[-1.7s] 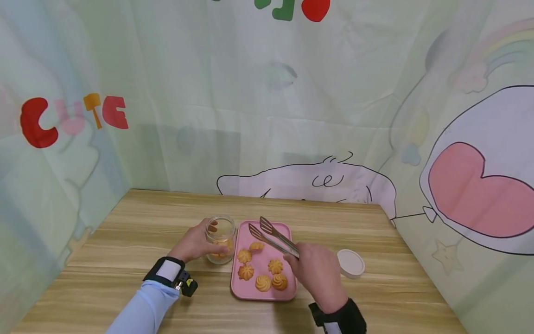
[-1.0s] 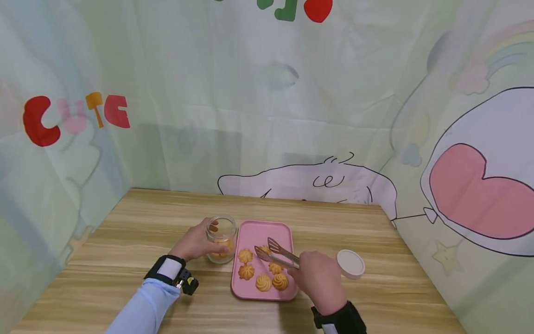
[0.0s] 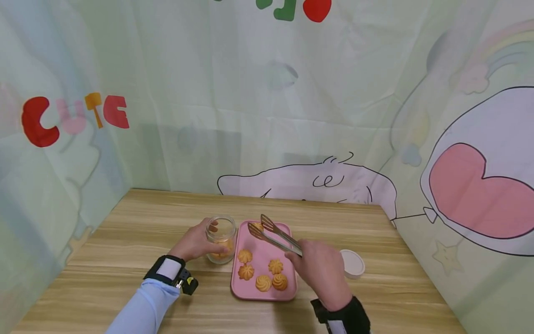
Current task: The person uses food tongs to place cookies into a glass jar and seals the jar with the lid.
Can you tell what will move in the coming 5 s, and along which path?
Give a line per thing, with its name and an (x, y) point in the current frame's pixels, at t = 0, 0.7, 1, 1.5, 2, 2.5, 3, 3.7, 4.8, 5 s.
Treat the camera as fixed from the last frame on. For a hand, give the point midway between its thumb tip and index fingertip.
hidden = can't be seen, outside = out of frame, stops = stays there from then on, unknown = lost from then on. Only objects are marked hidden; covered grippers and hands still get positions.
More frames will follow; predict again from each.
metal food tongs: (276, 237) (267, 225) (259, 222) (249, 220) (254, 218) (264, 227) (267, 241) (261, 259) (265, 255) (266, 254)
golden swirl cookie: (258, 228) (246, 213) (237, 210) (226, 210) hidden hidden hidden hidden hidden hidden
right hand: (299, 257) (290, 243) (280, 236) (271, 236) (278, 240) (288, 248) (289, 261) (283, 280) (286, 274) (286, 273)

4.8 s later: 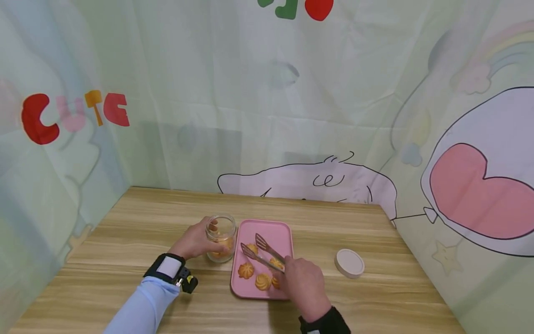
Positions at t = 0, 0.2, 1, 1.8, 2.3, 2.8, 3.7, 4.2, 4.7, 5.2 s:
metal food tongs: (265, 254) (266, 253) (266, 255) (267, 254) (270, 247) (271, 239) (257, 223) (246, 224) (251, 224) (260, 225)
golden swirl cookie: (251, 250) (253, 249) (252, 249) (253, 249) (254, 241) (254, 229) (239, 212) (226, 213) hidden hidden
right hand: (286, 273) (286, 273) (287, 275) (287, 272) (290, 266) (291, 253) (279, 235) (271, 241) (274, 239) (283, 242)

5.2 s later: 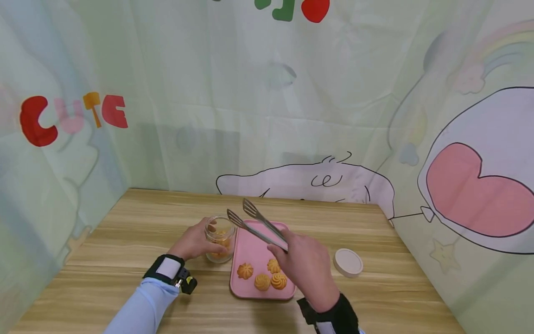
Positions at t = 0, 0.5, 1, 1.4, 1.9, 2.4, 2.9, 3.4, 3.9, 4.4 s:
metal food tongs: (259, 225) (267, 235) (266, 256) (264, 269) (265, 260) (265, 262) (266, 260) (267, 258) (268, 256) (270, 252)
golden star-shaped cookie: (244, 271) (244, 271) (244, 271) (247, 267) (251, 254) (251, 255) (252, 253) (252, 252) (254, 249) (255, 246)
right hand: (281, 242) (288, 252) (288, 276) (287, 284) (287, 279) (286, 281) (286, 278) (287, 277) (289, 273) (291, 268)

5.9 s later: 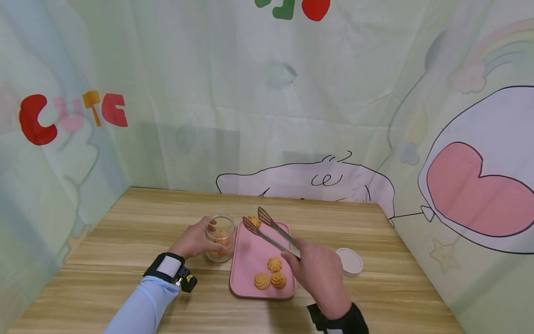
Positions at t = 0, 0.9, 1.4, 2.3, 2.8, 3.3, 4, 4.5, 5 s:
metal food tongs: (273, 233) (252, 225) (237, 226) (257, 225) (271, 236) (280, 253) (290, 268) (285, 262) (284, 264)
golden star-shaped cookie: (254, 222) (232, 214) (217, 221) hidden hidden hidden hidden hidden hidden
right hand: (293, 247) (275, 239) (262, 240) (280, 239) (291, 251) (300, 271) (313, 287) (306, 282) (305, 283)

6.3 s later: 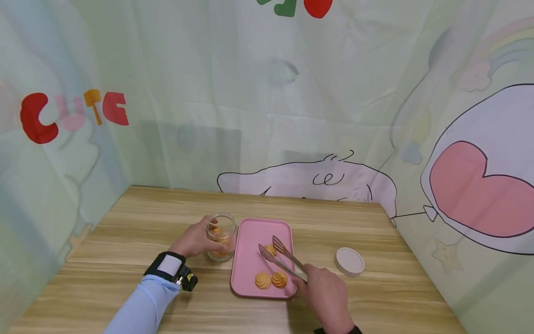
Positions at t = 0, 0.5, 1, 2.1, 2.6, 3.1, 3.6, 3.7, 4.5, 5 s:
metal food tongs: (284, 259) (283, 256) (283, 255) (272, 231) (255, 224) (242, 223) (253, 223) (255, 225) (272, 247) (277, 273)
golden star-shaped cookie: (270, 250) (269, 247) (268, 244) (254, 219) (238, 212) (219, 226) hidden hidden hidden hidden
right hand: (303, 276) (302, 273) (302, 270) (293, 246) (278, 239) (266, 238) (276, 240) (278, 242) (293, 262) (300, 293)

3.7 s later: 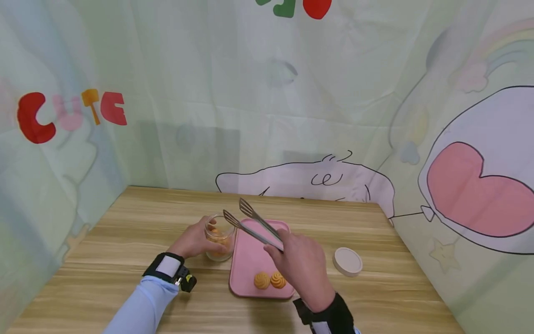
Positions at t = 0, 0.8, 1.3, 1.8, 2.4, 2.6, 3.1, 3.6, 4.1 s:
metal food tongs: (255, 225) (271, 247) (277, 273) (282, 282) (272, 261) (272, 261) (272, 260) (272, 257) (274, 252)
round golden swirl cookie: (261, 280) (261, 280) (261, 280) (262, 277) (258, 252) (258, 252) (257, 251) (257, 248) (257, 242)
right hand: (277, 242) (292, 262) (299, 293) (304, 300) (292, 279) (293, 280) (293, 278) (292, 274) (293, 267)

